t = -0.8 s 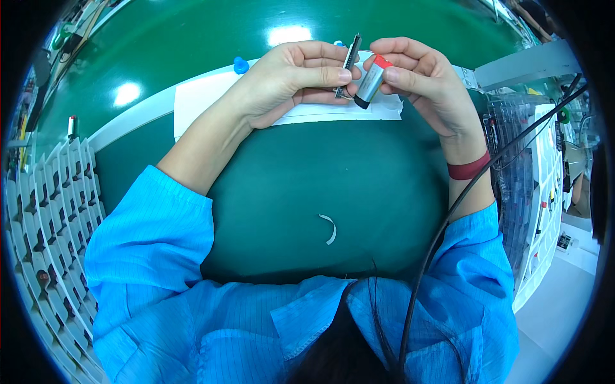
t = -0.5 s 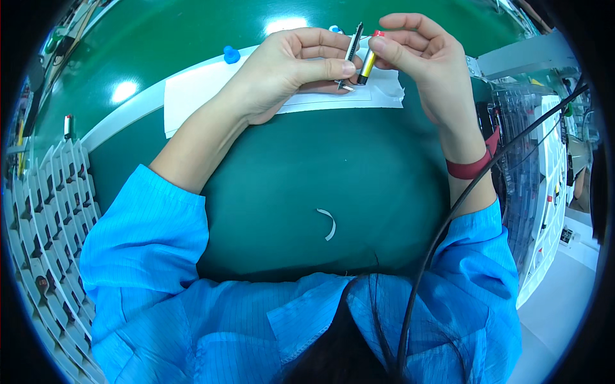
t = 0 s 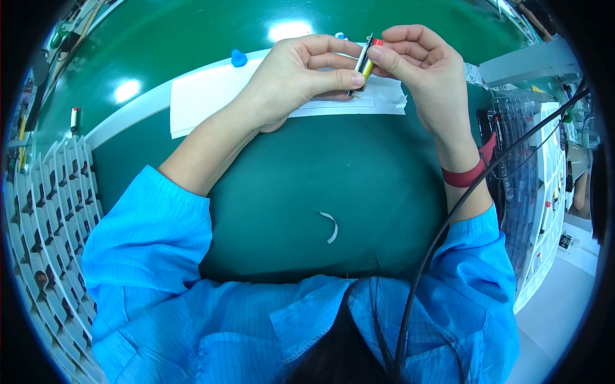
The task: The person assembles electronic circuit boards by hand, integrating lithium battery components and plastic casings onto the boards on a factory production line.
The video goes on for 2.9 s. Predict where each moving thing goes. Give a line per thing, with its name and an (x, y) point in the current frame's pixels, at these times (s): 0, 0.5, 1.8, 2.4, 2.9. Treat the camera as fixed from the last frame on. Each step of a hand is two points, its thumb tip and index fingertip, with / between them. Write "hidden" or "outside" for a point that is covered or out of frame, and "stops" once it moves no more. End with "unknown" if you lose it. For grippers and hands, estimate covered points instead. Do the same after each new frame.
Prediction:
silver lithium battery with red end: (369, 64) (364, 68) hidden (399, 1) hidden
folded white paper sheet: (286, 90) (286, 90) (286, 90) (286, 90) (284, 109)
small blue cap: (238, 59) (238, 59) (238, 59) (242, 58) outside
left hand: (360, 78)/(361, 54) (371, 94)/(373, 63) (245, 129)/(236, 88) (251, 132)/(242, 93) (278, 188)/(259, 150)
right hand: (378, 51)/(383, 36) (372, 52)/(383, 36) (354, 21)/(363, 8) (255, 54)/(255, 37) outside

